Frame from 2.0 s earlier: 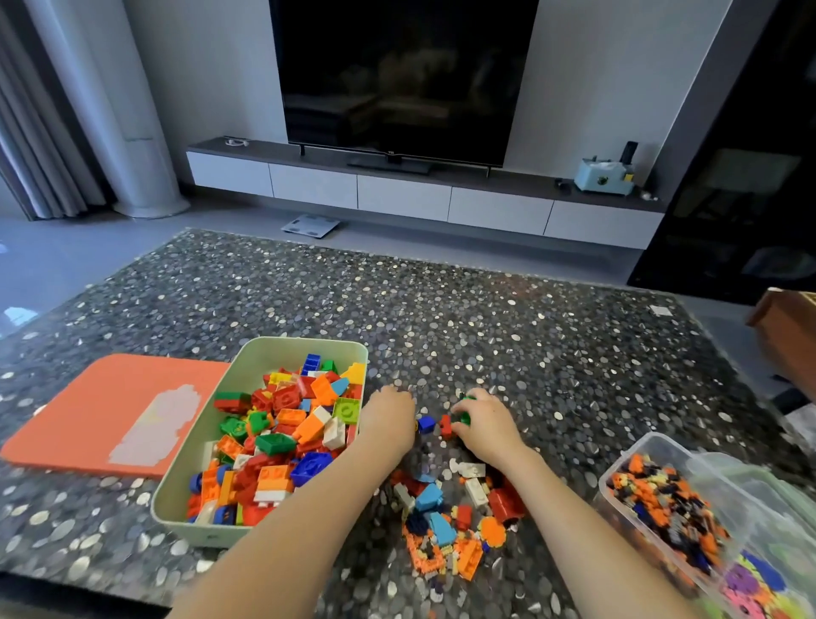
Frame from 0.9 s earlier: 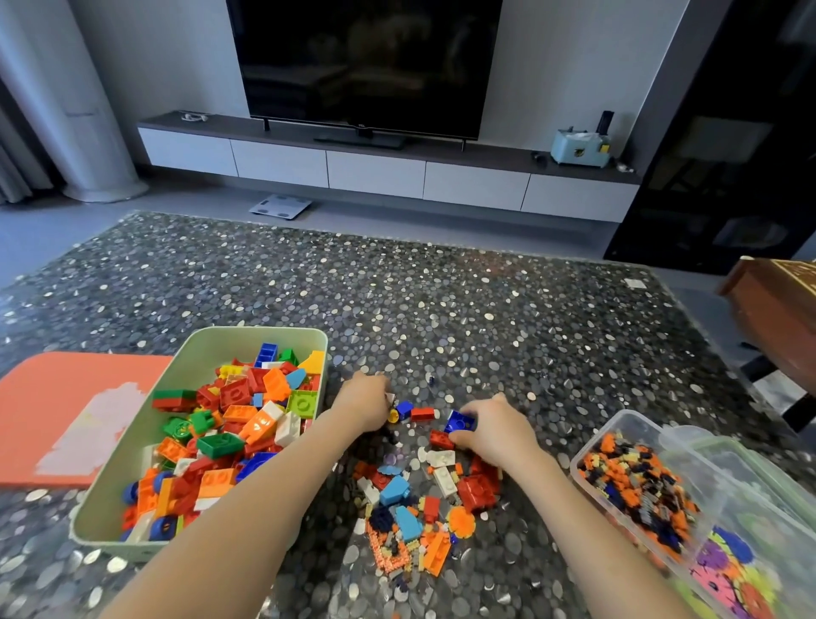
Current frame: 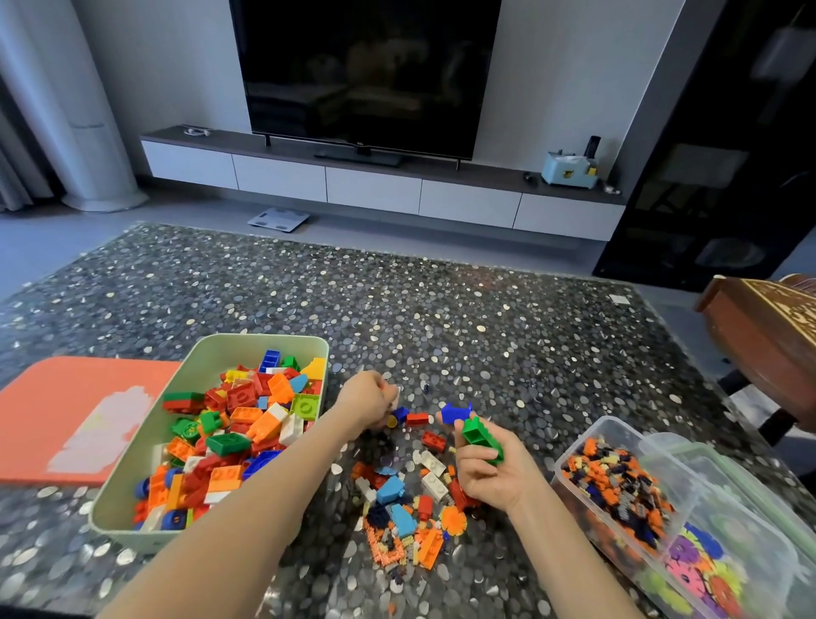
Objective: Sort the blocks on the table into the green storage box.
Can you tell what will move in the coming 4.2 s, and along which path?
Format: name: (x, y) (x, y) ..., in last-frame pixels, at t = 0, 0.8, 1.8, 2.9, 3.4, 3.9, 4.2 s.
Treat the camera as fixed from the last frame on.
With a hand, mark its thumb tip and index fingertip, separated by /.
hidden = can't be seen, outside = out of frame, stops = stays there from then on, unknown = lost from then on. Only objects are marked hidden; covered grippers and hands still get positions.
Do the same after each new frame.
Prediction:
long green brick: (482, 438) (285, 383) (274, 383) stops
dark blue block: (455, 413) (275, 356) (283, 355) stops
round blue piece: (400, 415) hidden (441, 419) (505, 478) (509, 489) (513, 501) (515, 508)
white brick: (432, 463) (432, 463) (432, 463) (497, 456) (495, 470) (493, 483) (506, 487)
large red block: (462, 495) (462, 495) (462, 495) (462, 495) (462, 495) (472, 467) (483, 458)
left hand: (396, 384)/(391, 396) (234, 380)/(255, 379) (381, 430)/(385, 422) (417, 460)/(427, 473) (422, 467)/(427, 468) (422, 489)/(425, 473) (439, 467)/(415, 480)
right hand: (469, 414)/(450, 423) (290, 361)/(278, 362) (440, 417)/(433, 408) (497, 455)/(480, 449) (491, 472)/(473, 467) (461, 474)/(469, 447) (486, 450)/(482, 475)

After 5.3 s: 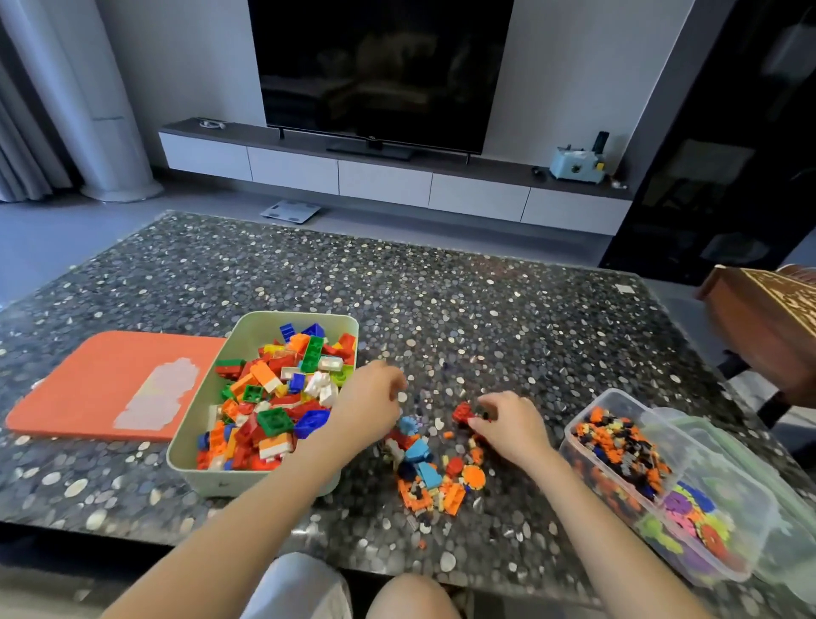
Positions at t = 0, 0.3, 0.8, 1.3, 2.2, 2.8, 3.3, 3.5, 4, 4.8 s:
bunch of small red bricks: (463, 412) (469, 417) (521, 416) (495, 435) (396, 374) hidden hidden hidden hidden hidden
light blue sloped block: (418, 449) (418, 449) (418, 449) (418, 449) (418, 449) (418, 449) (418, 449) (418, 449) (420, 438) (455, 409)
light blue brick: (428, 475) (428, 475) (428, 475) (428, 475) (428, 475) (428, 475) (426, 473) (432, 456) (445, 445) (466, 428)
left hand: (386, 388)/(404, 380) (440, 412)/(448, 390) (469, 409)/(457, 406) (466, 406)/(478, 413) (317, 359)/(338, 347) (266, 371)/(298, 333) (377, 451)/(393, 431) (384, 447)/(397, 432) (408, 415)/(395, 419) (404, 382)/(395, 371)
right hand: (470, 416)/(478, 398) (461, 421)/(469, 405) (518, 420)/(510, 416) (484, 434)/(498, 405) (385, 355)/(383, 359) (360, 347)/(346, 339) (416, 470)/(431, 450) (422, 452)/(432, 438) (431, 422)/(414, 407) (449, 399)/(440, 414)

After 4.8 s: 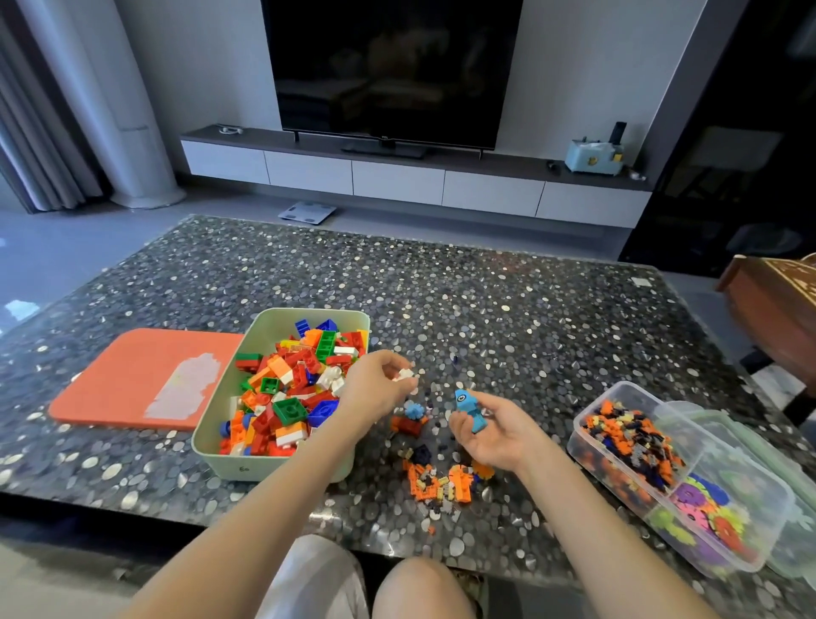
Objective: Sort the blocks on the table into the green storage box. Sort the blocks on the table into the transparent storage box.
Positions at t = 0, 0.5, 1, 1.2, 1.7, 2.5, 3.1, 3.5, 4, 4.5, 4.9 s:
light blue sloped block: (465, 401) (338, 368) (296, 392) stops
light blue brick: (477, 420) (348, 376) (290, 410) (290, 410) (290, 410) hidden hidden hidden hidden hidden hidden
long orange brick: (460, 484) (460, 484) (460, 484) (461, 486) (513, 446) (457, 418) hidden hidden hidden hidden hidden
light blue flower disc: (414, 410) (414, 410) (414, 410) (414, 410) (414, 410) (414, 410) (414, 410) (420, 411) (442, 435) (466, 461) (563, 426)
left hand: (416, 375)/(407, 364) (298, 385)/(301, 362) (373, 390)/(388, 379) (410, 441)/(418, 425) (414, 420)/(416, 403) (344, 346)/(356, 355) (307, 357)/(323, 343) (382, 393)/(402, 387) (446, 443)/(454, 442) (434, 431)/(449, 431) (468, 474)/(471, 457)
right hand: (460, 392)/(451, 406) (329, 360)/(327, 353) (442, 421)/(442, 415) (441, 497)/(445, 457) (518, 443)/(504, 425) (443, 394)/(439, 403) (421, 354)/(407, 353) (414, 414)/(422, 399) (489, 468)/(473, 459) (457, 464)/(465, 459) (547, 426)/(529, 428)

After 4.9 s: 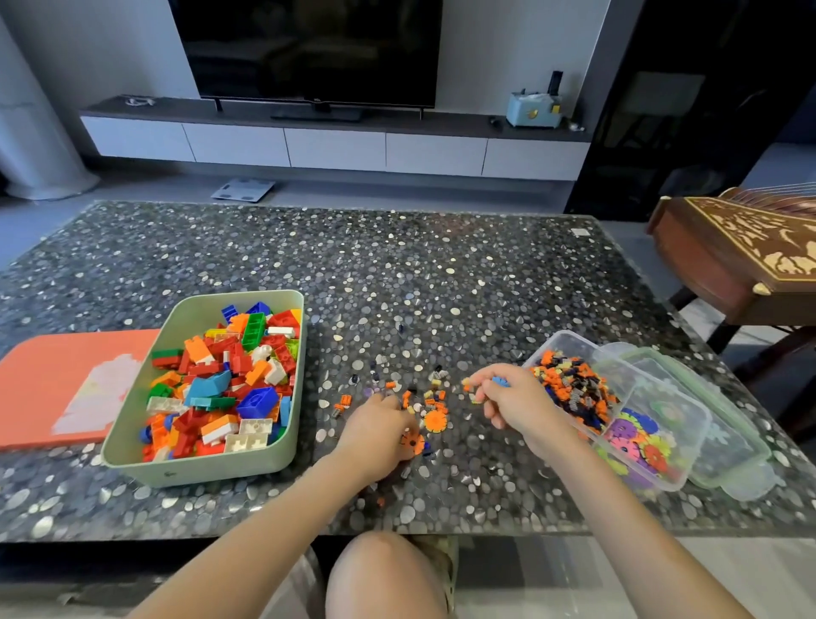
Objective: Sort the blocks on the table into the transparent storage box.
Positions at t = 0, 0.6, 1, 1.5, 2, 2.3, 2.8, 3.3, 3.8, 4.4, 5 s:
light blue flower disc: (500, 382) hidden hidden hidden hidden hidden (616, 426) stops
orange flower disc: (435, 420) (431, 417) (442, 417) (656, 428) (630, 451) (630, 451) hidden hidden hidden hidden hidden
orange flower disc: (414, 443) (399, 408) (420, 385) (646, 431) hidden hidden hidden hidden hidden hidden hidden
bunch of tiny orange and dark blocks: (371, 457) (371, 457) (371, 457) (371, 457) (371, 457) (383, 432) (400, 396) (387, 415) (388, 426) (398, 396) (398, 389)
left hand: (414, 441)/(416, 424) (400, 403)/(393, 401) (420, 383)/(412, 383) (631, 427)/(633, 430) (560, 405)/(581, 406) (438, 471)/(404, 408) (397, 376)/(366, 346) (366, 383)/(371, 363) (407, 470)/(384, 393) (393, 412)/(373, 413) (385, 378)/(368, 376)
right hand: (485, 383)/(468, 388) (423, 421)/(438, 426) (432, 426)/(464, 433) (650, 443)/(668, 443) (621, 376)/(608, 391) (447, 422)/(470, 377) (406, 344)/(415, 324) (396, 394)/(381, 384) (393, 402)/(404, 370) (409, 397)/(427, 406) (425, 431)/(431, 411)

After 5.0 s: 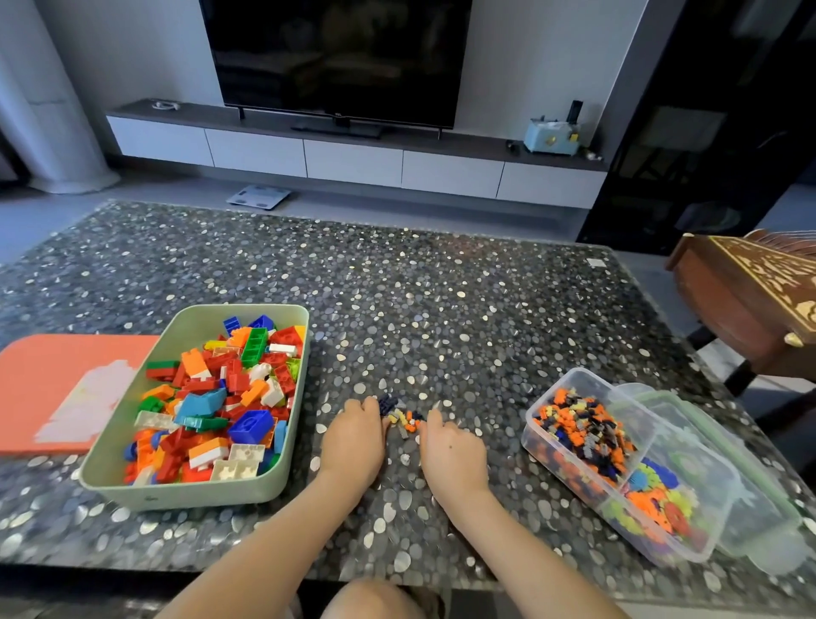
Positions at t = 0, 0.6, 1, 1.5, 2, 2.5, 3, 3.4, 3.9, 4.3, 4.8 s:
bunch of tiny orange and dark blocks: (403, 420) (413, 422) (594, 414) (597, 433) stops
handful of tiny mixed blocks: hidden hidden (409, 421) (409, 421) (409, 421) (409, 421) (409, 421) (409, 421) (422, 421) (403, 417) (465, 414)
left hand: (389, 405)/(371, 402) (377, 390)/(378, 399) (565, 380)/(578, 396) (587, 348)/(608, 370) (406, 426)/(388, 407) (360, 446)/(368, 433) (464, 383)/(455, 402) (572, 394)/(576, 410) (401, 384)/(385, 372) (380, 422)/(369, 414) (382, 488)/(387, 462)
right hand: (428, 465)/(435, 444) (565, 370)/(555, 384) (595, 377)/(597, 401) (629, 372)/(616, 394) (430, 472)/(464, 435) (445, 523)/(442, 493) (581, 382)/(576, 409) (616, 395)/(607, 416) (476, 424)/(492, 401) (387, 420)/(408, 385) (426, 503)/(424, 468)

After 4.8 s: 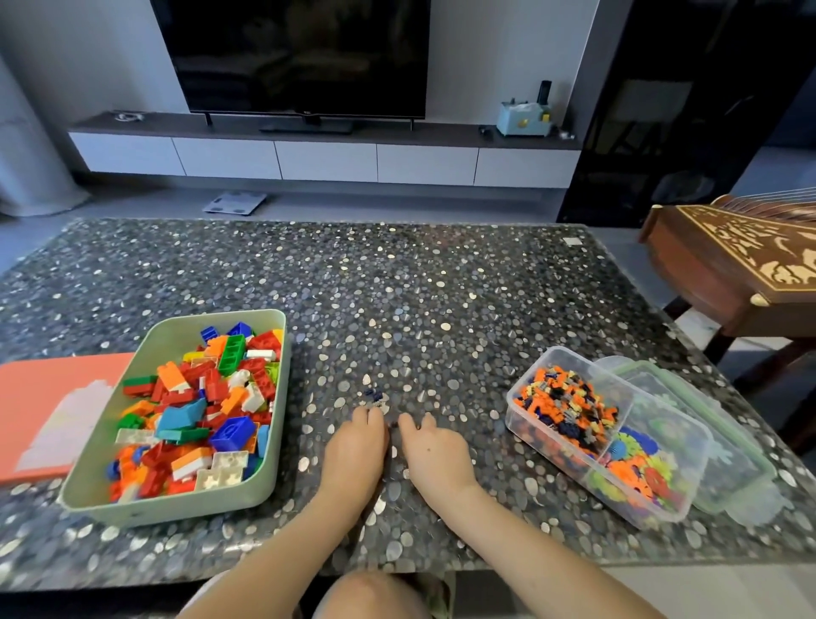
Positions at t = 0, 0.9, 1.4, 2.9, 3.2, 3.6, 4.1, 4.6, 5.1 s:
handful of tiny mixed blocks: (444, 401) (568, 384) (575, 382) (565, 398) stops
left hand: (373, 482)/(375, 455) (544, 364)/(541, 381) (554, 366)/(558, 369) (364, 412)/(373, 391) (360, 415)/(373, 394) (501, 361)/(498, 377) (547, 380)/(557, 388) (402, 369)/(403, 365) (354, 378)/(351, 382)
right hand: (418, 491)/(412, 458) (588, 356)/(579, 382) (582, 363)/(589, 381) (439, 409)/(444, 404) (506, 359)/(505, 386) (570, 355)/(561, 378) (599, 361)/(580, 365) (501, 358)/(497, 376) (384, 360)/(390, 355)

